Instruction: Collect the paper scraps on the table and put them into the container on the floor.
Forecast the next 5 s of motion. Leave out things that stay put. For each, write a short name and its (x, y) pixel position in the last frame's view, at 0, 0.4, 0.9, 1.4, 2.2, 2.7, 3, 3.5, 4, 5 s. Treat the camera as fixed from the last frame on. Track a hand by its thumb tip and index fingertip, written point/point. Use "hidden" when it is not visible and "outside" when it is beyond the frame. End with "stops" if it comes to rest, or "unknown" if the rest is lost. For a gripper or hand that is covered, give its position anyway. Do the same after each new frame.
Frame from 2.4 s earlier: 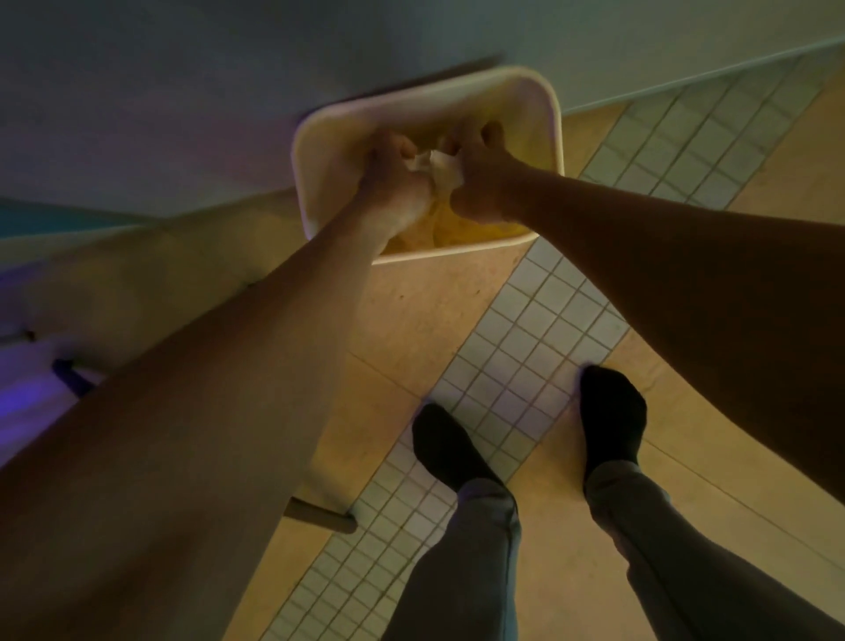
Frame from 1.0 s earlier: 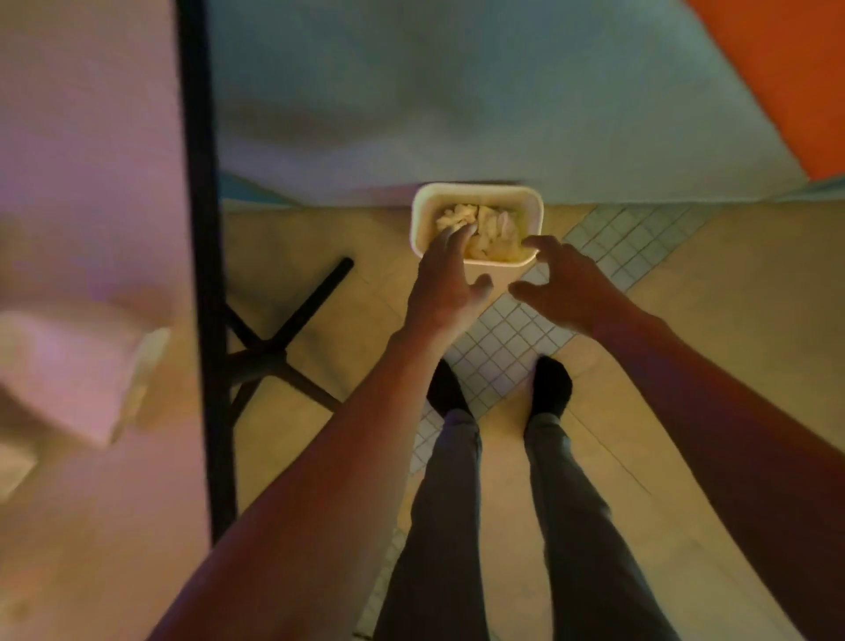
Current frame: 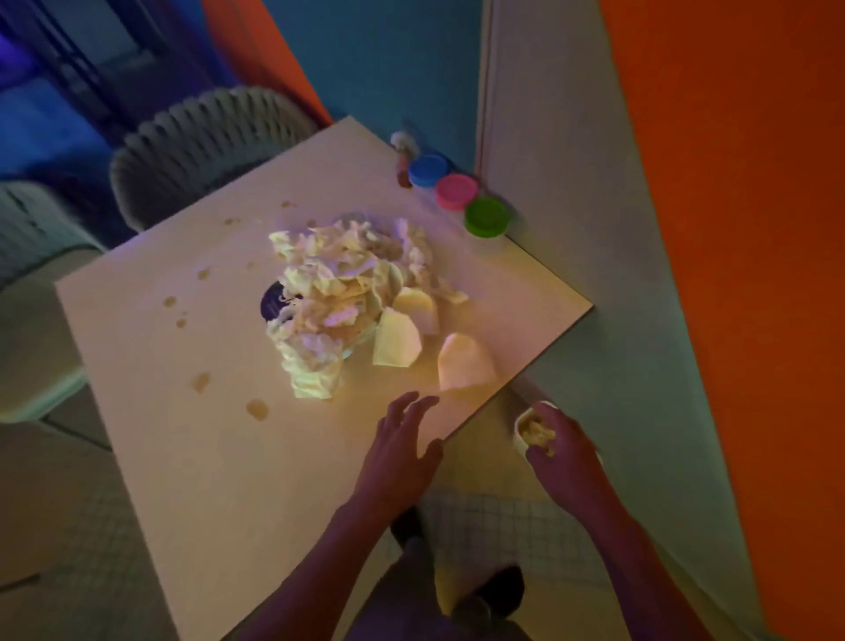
bunch of crumpled white tissue scraps: (312, 370) (312, 370) (312, 370) (321, 366) (303, 342) (298, 324) (295, 326) (282, 335) (275, 335) (376, 281)
bunch of crumpled white paper scraps: (445, 288) (445, 288) (445, 288) (445, 288) (423, 267) (442, 264) (445, 256) (438, 251) (413, 241) (461, 277)
left hand: (439, 443)/(434, 396) (336, 384)/(320, 345) (341, 389)/(319, 343) (327, 391)/(320, 356) (316, 323)/(298, 328) (312, 306)/(293, 306) (308, 310)/(291, 310) (295, 320)/(280, 320) (281, 332)/(275, 317) (381, 279)/(379, 271)
right hand: (531, 451)/(532, 409) (442, 384)/(440, 346) (401, 338)/(396, 307) (423, 291)/(418, 271) (428, 266)/(427, 262) (454, 250)/(446, 242) (454, 235)/(442, 225) (417, 215)/(406, 206) (399, 240)/(407, 218) (456, 241)/(456, 252)

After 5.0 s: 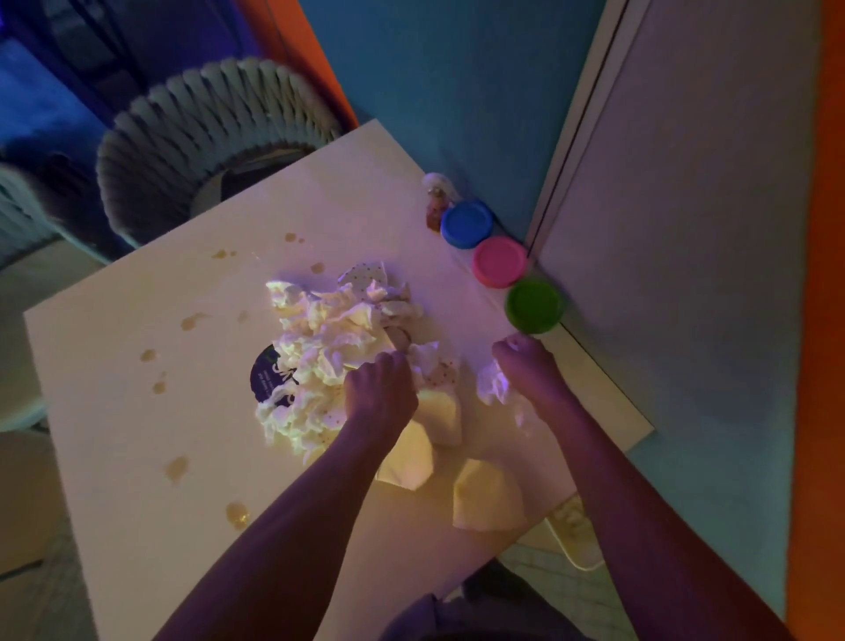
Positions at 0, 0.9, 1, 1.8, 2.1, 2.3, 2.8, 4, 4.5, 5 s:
bunch of crumpled white tissue scraps: (392, 371) (395, 367) (402, 365) (262, 438) (262, 443) (281, 437) (286, 426) (276, 424) (277, 420) (271, 415)
bunch of crumpled white paper scraps: (496, 379) (488, 378) (491, 375) (374, 336) (320, 352) (325, 360) (322, 366) (295, 369) (284, 369) (276, 362)
left hand: (398, 380)/(397, 363) (396, 379)/(394, 358) (404, 377)/(394, 364) (275, 437)/(266, 407) (272, 436)/(263, 414) (283, 437)/(276, 396) (294, 435)/(282, 420) (280, 428)/(271, 410) (302, 426)/(289, 413) (274, 417)/(265, 405)
right hand: (496, 347)/(495, 357) (479, 387)/(487, 375) (478, 382)/(487, 375) (380, 355)/(359, 337) (322, 370)/(313, 322) (329, 380)/(319, 330) (329, 373)/(333, 349) (297, 379)/(294, 346) (312, 372)/(297, 353) (276, 367)/(302, 360)

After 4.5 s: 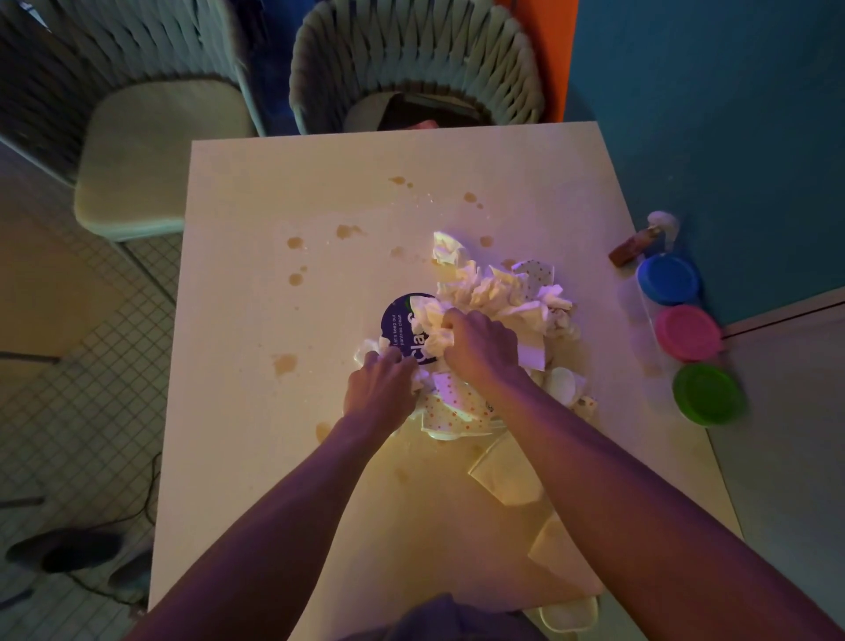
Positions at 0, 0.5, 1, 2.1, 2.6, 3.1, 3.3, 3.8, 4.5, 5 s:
bunch of crumpled white tissue scraps: (396, 369) (402, 364) (431, 339) (426, 363) (478, 400) (590, 445) (605, 488) outside outside outside
bunch of crumpled white paper scraps: (434, 328) (447, 323) (525, 339) (584, 426) (616, 444) (640, 497) (642, 529) outside outside outside
left hand: (418, 387)/(409, 367) (404, 368)/(400, 352) (417, 349)/(451, 308) (433, 367)/(423, 350) (491, 402)/(495, 395) (596, 457)/(609, 448) (623, 500)/(623, 495) outside outside outside
right hand: (459, 344)/(448, 318) (443, 327)/(469, 332) (521, 337)/(530, 339) (576, 392)/(578, 388) (620, 386)/(608, 406) (647, 458)/(644, 471) (642, 496)/(657, 520) outside outside outside

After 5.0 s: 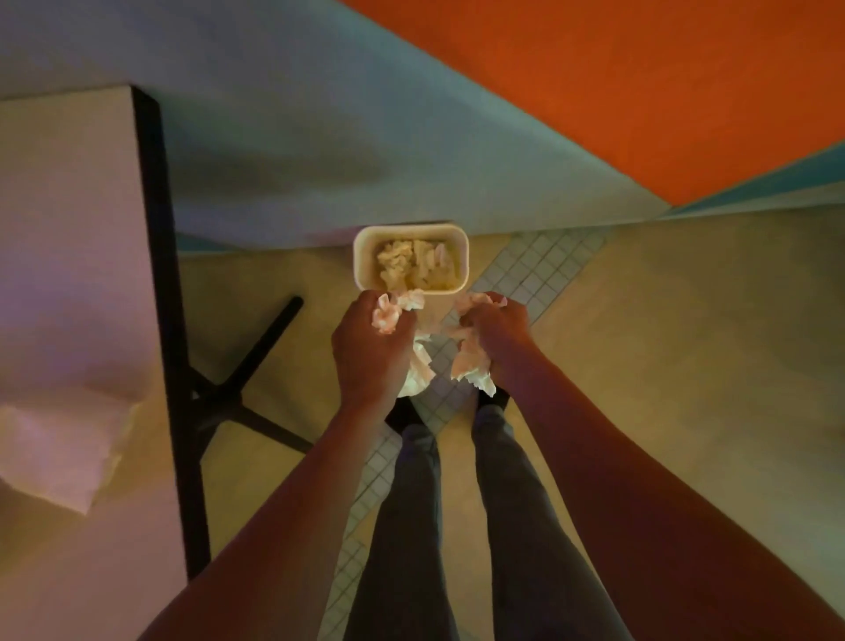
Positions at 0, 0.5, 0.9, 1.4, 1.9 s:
bunch of crumpled white tissue scraps: (403, 330) (408, 275) (395, 241) (408, 249) (393, 253)
bunch of crumpled white paper scraps: (474, 344) (442, 281) (418, 253) stops
left hand: (410, 307)/(398, 306) (409, 258)/(397, 257) (397, 234)/(386, 237) (416, 244)/(404, 251) (421, 259)/(410, 244)
right hand: (471, 318)/(461, 313) (443, 258)/(443, 256) (409, 235)/(410, 231) (413, 247)/(430, 245) (421, 261)/(430, 244)

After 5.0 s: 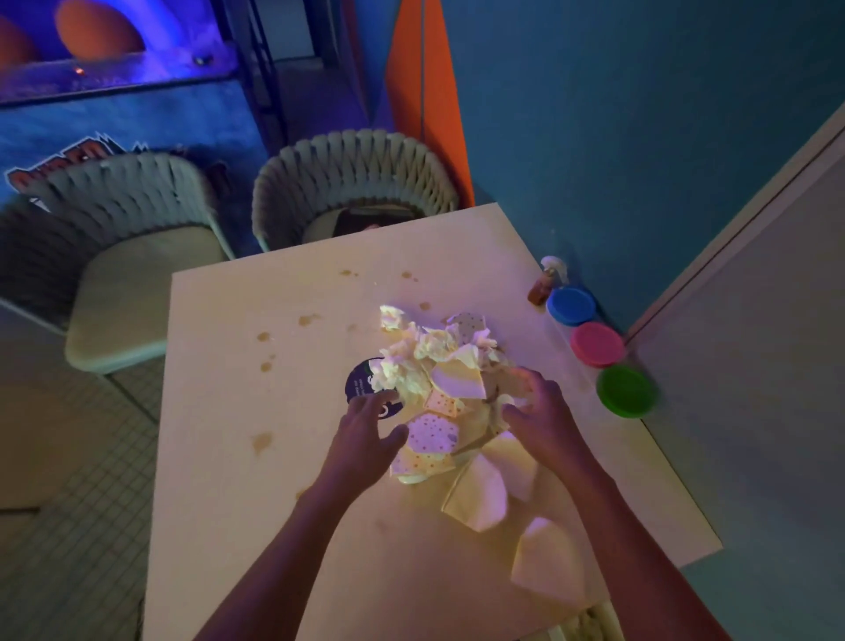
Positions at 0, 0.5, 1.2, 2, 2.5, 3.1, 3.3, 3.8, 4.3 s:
handful of white tissue scraps: (403, 370) (409, 364) (411, 358) (399, 358) (386, 366) (421, 361) (428, 359) (434, 354) (425, 345)
handful of crumpled white paper scraps: (482, 352) (483, 356) (477, 361) (515, 348) (488, 343) (497, 349) (506, 355) (491, 376) (490, 368)
left hand: (403, 431)/(395, 396) (426, 390)/(412, 349) (427, 354)/(457, 329) (396, 336)/(409, 326) (386, 350)/(382, 368) (430, 354)/(449, 335) (437, 354)/(445, 334) (434, 357)/(439, 341) (427, 329)/(421, 333)
right hand: (504, 410)/(507, 374) (508, 369)/(491, 333) (485, 360)/(483, 336) (506, 305)/(506, 332) (488, 339)/(490, 319) (497, 339)/(497, 336) (495, 331)/(507, 344) (481, 368)/(487, 354) (478, 359)/(490, 356)

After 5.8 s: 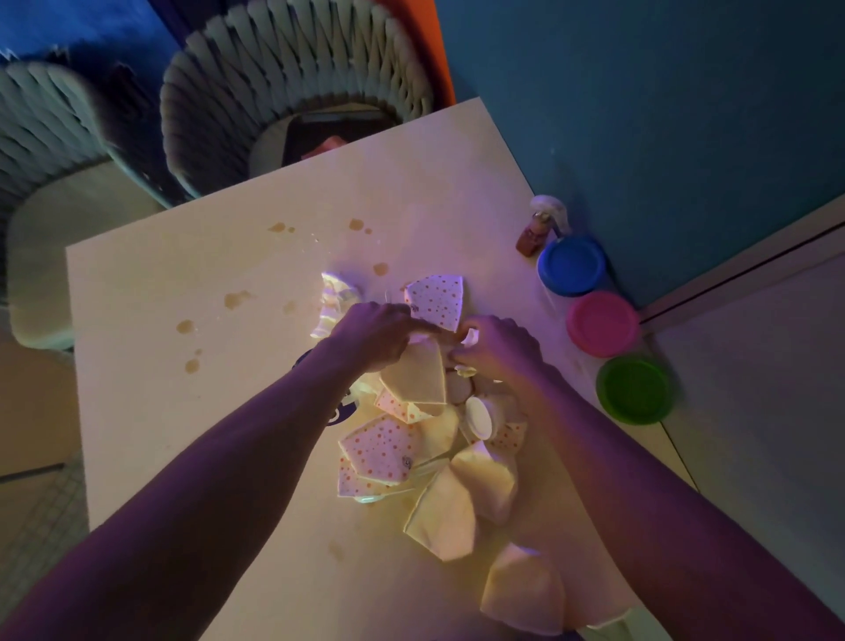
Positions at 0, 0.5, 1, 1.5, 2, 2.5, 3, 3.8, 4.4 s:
handful of white tissue scraps: (396, 333) (382, 327) (320, 340) (286, 384) (333, 366) (337, 370) (277, 359) (336, 325) (301, 357)
handful of crumpled white paper scraps: (469, 348) (475, 335) (465, 336) (416, 336) (347, 308) (333, 307) (335, 316) (394, 305) (352, 289)
left hand: (411, 330)/(448, 321) (395, 327)/(395, 319) (320, 325)/(323, 331) (276, 386)/(273, 385) (336, 375)/(330, 339) (338, 388)/(322, 369) (266, 377)/(268, 348) (344, 341)/(361, 310) (300, 347)/(293, 353)
right hand: (451, 355)/(460, 333) (454, 342)/(463, 327) (448, 328)/(461, 330) (414, 348)/(409, 334) (347, 318)/(349, 291) (330, 326)/(338, 282) (338, 309)/(345, 286) (382, 292)/(377, 295) (348, 276)/(351, 257)

